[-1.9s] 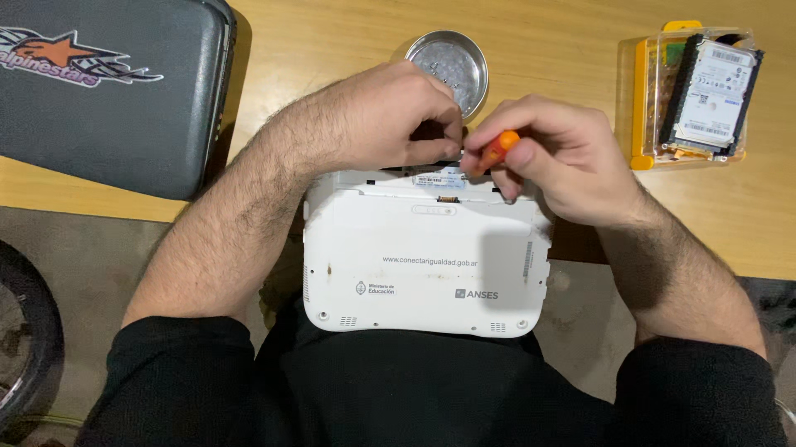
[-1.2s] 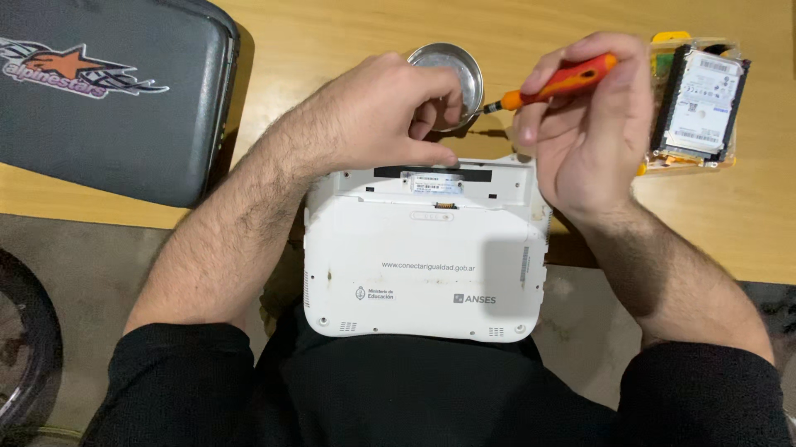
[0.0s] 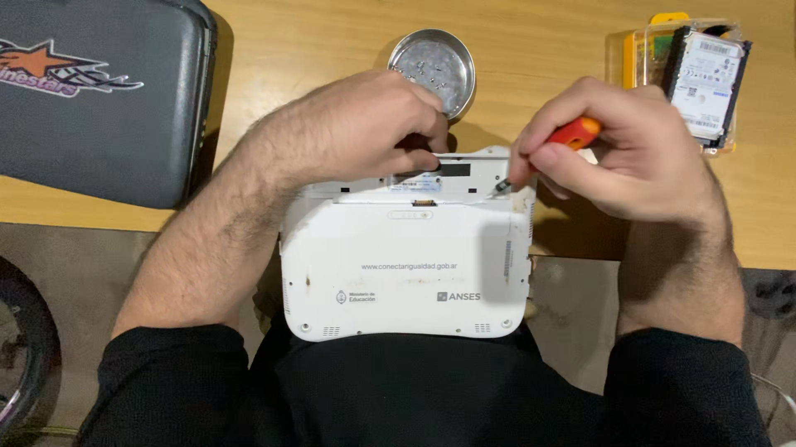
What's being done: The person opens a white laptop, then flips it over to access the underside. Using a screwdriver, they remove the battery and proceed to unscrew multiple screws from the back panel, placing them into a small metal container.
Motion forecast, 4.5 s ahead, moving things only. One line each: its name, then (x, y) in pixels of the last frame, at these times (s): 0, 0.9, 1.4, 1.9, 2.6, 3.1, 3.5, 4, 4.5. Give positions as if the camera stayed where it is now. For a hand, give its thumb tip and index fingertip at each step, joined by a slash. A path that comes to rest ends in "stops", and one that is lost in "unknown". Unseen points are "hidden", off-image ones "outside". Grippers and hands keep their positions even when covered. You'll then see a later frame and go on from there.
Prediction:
orange and red screwdriver: (557, 144) (542, 159) (528, 164) (534, 172) (523, 170) (526, 167) (531, 169) (518, 159) (553, 108)
left hand: (438, 167)/(437, 160) (425, 169)/(425, 162) (427, 169)/(428, 162) (426, 171)/(427, 162) (426, 171)/(428, 163) (426, 171)/(430, 162) (426, 172)/(429, 163) (426, 172)/(426, 164) (436, 169)/(419, 157)
right hand: (527, 154)/(525, 146) (527, 157)/(511, 166) (514, 182)/(481, 140) (535, 188)/(512, 184) (525, 180)/(496, 174) (531, 173)/(513, 161) (531, 195)/(520, 162) (526, 162)/(491, 164) (612, 58)/(541, 83)

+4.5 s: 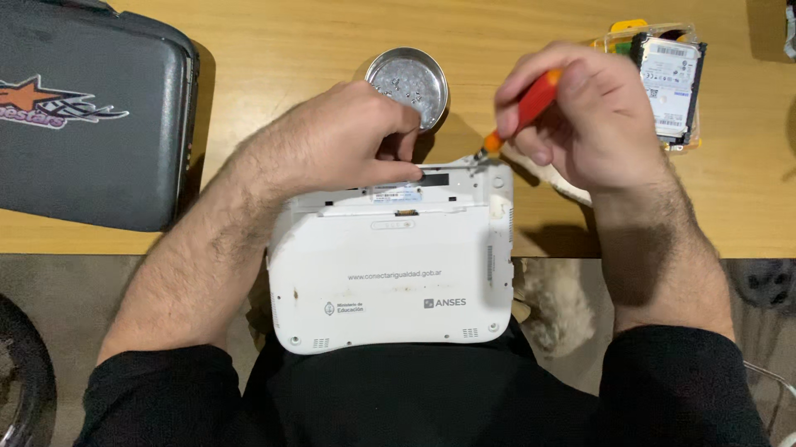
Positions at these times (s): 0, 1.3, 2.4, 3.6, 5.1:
orange and red screwdriver: (520, 114) (517, 97) (509, 111) (526, 89) (574, 250)
white laptop: (389, 258) (389, 258) (389, 258) (389, 258) (409, 214)
left hand: (417, 177)/(400, 167) (412, 110)/(386, 121) (395, 161)/(362, 164) (375, 164)/(332, 163) (316, 153)/(335, 128)
right hand: (568, 66)/(509, 91) (595, 49)/(529, 70) (577, 53)/(515, 79) (509, 82)/(547, 21) (572, 248)/(599, 226)

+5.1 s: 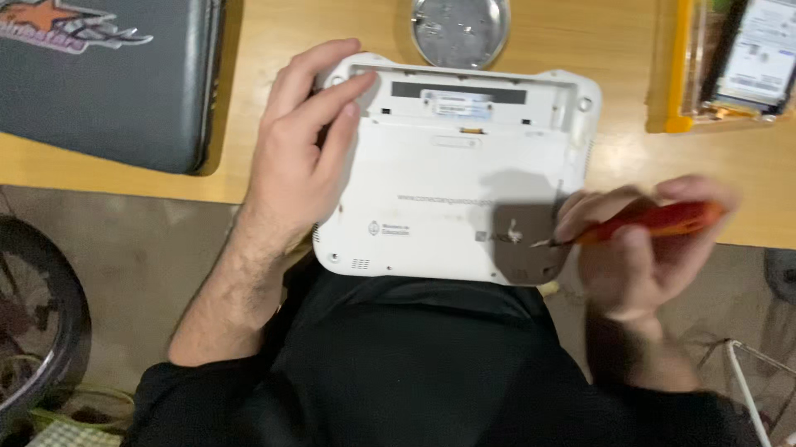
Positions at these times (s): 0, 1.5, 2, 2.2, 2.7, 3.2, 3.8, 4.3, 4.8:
orange and red screwdriver: (632, 226) (603, 351) (589, 346) (586, 343) (598, 354) (597, 350) (612, 355) stops
white laptop: (453, 173) (445, 200) stops
left hand: (350, 99)/(372, 72) (484, 322)/(542, 222) stops
right hand: (630, 223)/(666, 201) (555, 339)/(643, 381) (568, 376)/(618, 362) (593, 371)/(597, 352) (632, 408)/(603, 365) (606, 382)/(616, 350) (639, 381)/(601, 351) (601, 391)/(632, 351) (612, 395)/(629, 354)

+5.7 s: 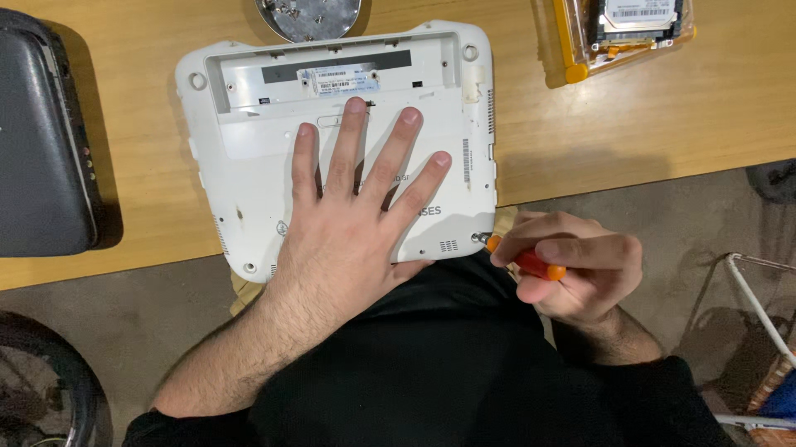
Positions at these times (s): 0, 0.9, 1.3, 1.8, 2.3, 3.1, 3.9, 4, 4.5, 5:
orange and red screwdriver: (525, 260) (519, 258) (517, 263) (513, 252) (530, 254) outside outside outside (235, 94) (191, 290)
left hand: (429, 273)/(446, 152) (427, 274)/(445, 153) (427, 273)/(445, 153) (434, 273)/(445, 152) (430, 272)/(446, 153) (344, 171)/(272, 76) outside (237, 14)/(220, 20) (268, 290)/(174, 229) (253, 300)/(167, 226)
right hand: (527, 295)/(554, 249) (547, 274)/(501, 240) (524, 292)/(525, 240) (548, 262)/(492, 237) (557, 265)/(517, 238) outside outside outside (234, 100)/(191, 65) (184, 313)/(171, 296)

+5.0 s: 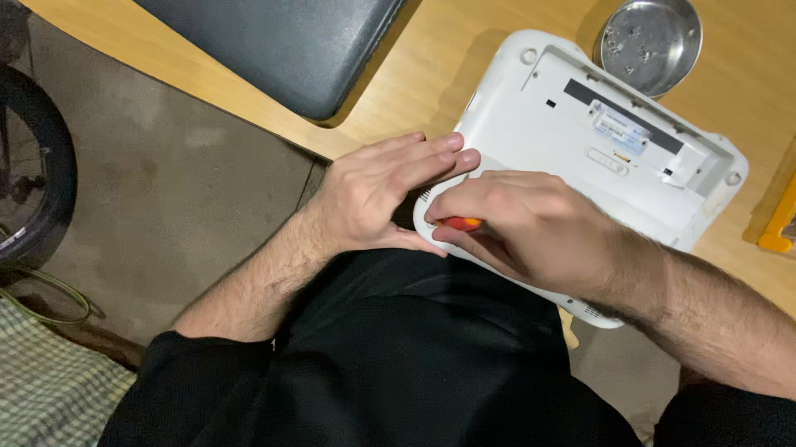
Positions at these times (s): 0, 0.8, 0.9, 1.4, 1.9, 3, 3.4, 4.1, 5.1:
orange and red screwdriver: (458, 223) (450, 246) (448, 246) (447, 249) (452, 225) hidden hidden (436, 230) (458, 253)
right hand: (437, 239)/(434, 217) (430, 251)/(433, 238) (432, 253)/(429, 238) (426, 254)/(423, 239) (438, 236)/(425, 213) (444, 245)/(401, 226) (442, 248)/(401, 228) (449, 270)/(427, 248) (446, 287)/(427, 256)

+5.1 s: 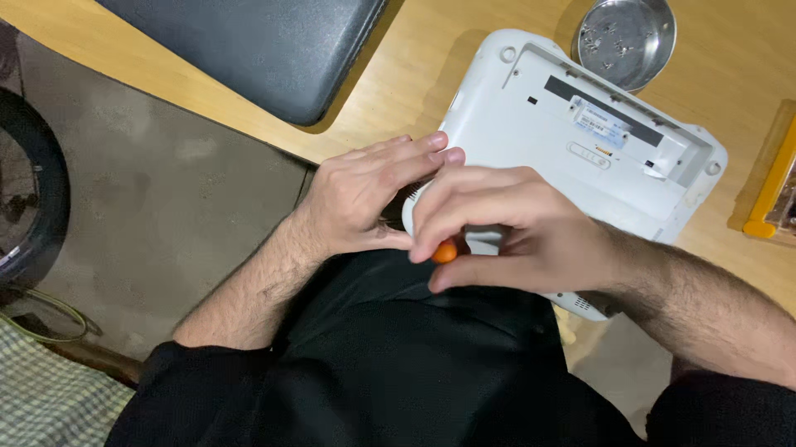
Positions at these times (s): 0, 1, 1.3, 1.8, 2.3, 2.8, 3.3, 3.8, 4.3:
orange and red screwdriver: (443, 250) (437, 230) (438, 222) (440, 229) (439, 223) (439, 229) (437, 236) (444, 214) (668, 110)
left hand: (440, 250)/(441, 157) (445, 251)/(442, 158) (446, 253)/(440, 159) (443, 255)/(441, 157) (444, 253)/(439, 156) (446, 250)/(441, 159) (444, 251)/(440, 157) (445, 254)/(441, 158) (450, 266)/(453, 160)
right hand: (432, 283)/(412, 254) (448, 232)/(417, 222) (445, 228)/(410, 219) (442, 241)/(421, 229) (448, 226)/(415, 213) (443, 233)/(424, 226) (445, 249)/(418, 220) (458, 214)/(426, 210) (775, 64)/(690, 79)

